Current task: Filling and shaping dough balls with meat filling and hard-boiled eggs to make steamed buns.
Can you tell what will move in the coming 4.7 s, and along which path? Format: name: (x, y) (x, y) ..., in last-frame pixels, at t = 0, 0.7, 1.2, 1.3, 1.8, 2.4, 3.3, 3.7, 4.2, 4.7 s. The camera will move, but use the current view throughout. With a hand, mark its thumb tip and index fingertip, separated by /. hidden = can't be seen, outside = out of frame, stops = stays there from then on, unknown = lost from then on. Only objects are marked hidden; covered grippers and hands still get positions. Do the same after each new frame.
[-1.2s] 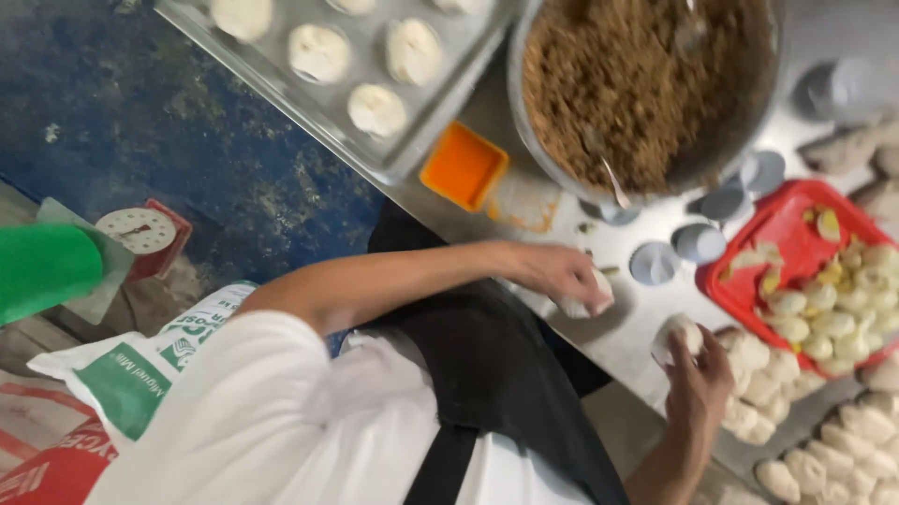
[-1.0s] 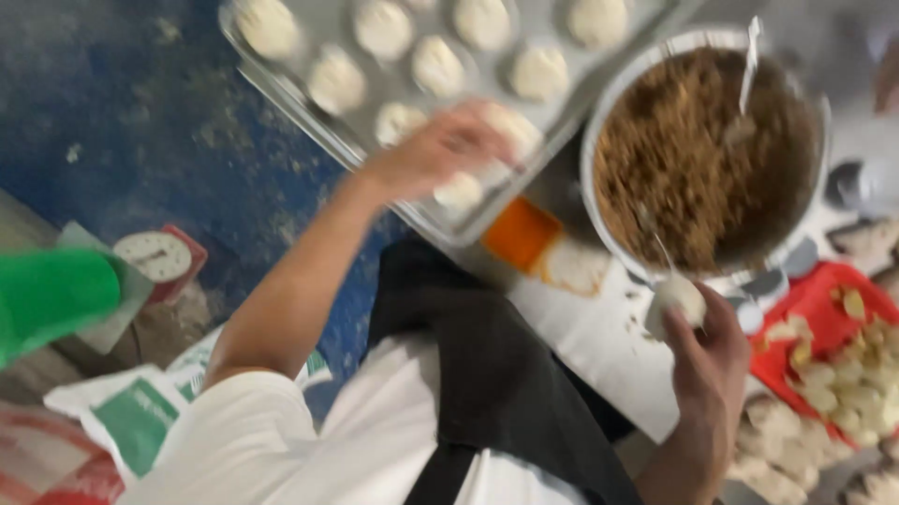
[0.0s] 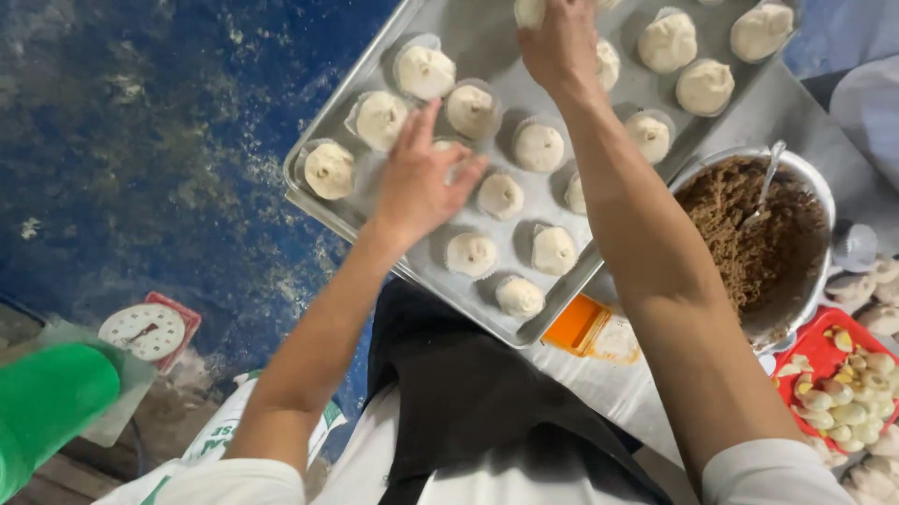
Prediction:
pleated white bun in paper liner: (471, 109) (498, 102) (492, 120) stops
pleated white bun in paper liner: (531, 11) (587, 62) hidden hidden hidden hidden hidden hidden hidden hidden
piece of white dough: hidden hidden (761, 482) (761, 482) (761, 482) (737, 488) (716, 435) (688, 431) (657, 425) (607, 323)
metal spoon: (696, 319) (696, 319) (696, 319) (696, 319) (696, 319) (696, 319) (696, 319) (696, 319) (696, 319) (720, 303)
left hand: (480, 163)/(465, 155) (529, 142)/(508, 129) (615, 185)/(613, 167) (668, 261)/(675, 243) outside (798, 498)/(795, 489) (748, 378)/(780, 410) (754, 386)/(766, 399) (668, 445)/(655, 437) (615, 322)/(614, 310)
right hand: (523, 32)/outside (580, 88)/(604, 39) (621, 282)/(647, 256) (644, 331)/(666, 312) (745, 470)/(753, 471) outside/(754, 493) (745, 411)/(836, 417) (809, 473)/(865, 446) (743, 402)/(744, 398) (734, 328)/(727, 328)

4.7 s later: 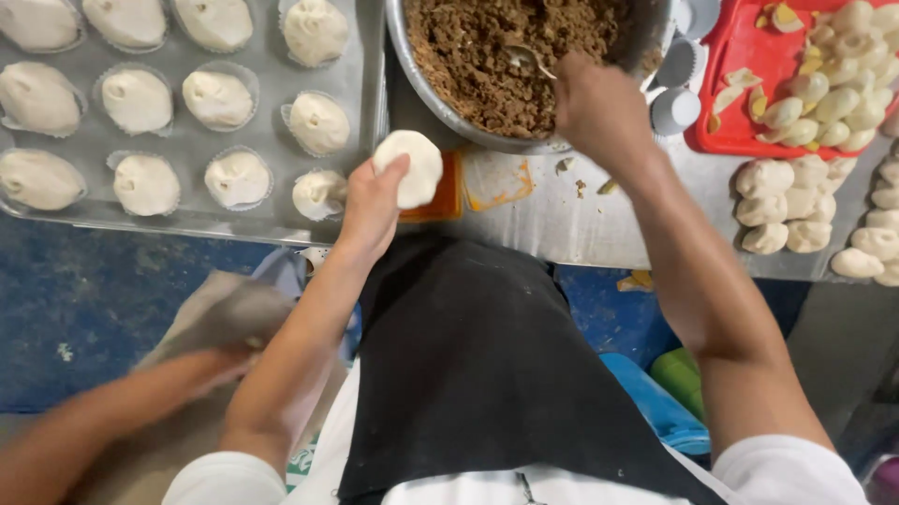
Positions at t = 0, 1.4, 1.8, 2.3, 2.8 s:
piece of white dough: (409, 167) (430, 133) (403, 137) (409, 117) (394, 95)
metal spoon: (538, 66) hidden (478, 75) (457, 49) (481, 52)
left hand: (411, 161)/(417, 148) (425, 119)/(439, 117) (402, 126)/(415, 120) (407, 108)/(419, 104) (386, 84)/(394, 72)
right hand: (561, 86)/(563, 92) (497, 102)/(480, 96) (487, 78)/(478, 78) (463, 45)/(450, 56) (498, 56)/(483, 70)

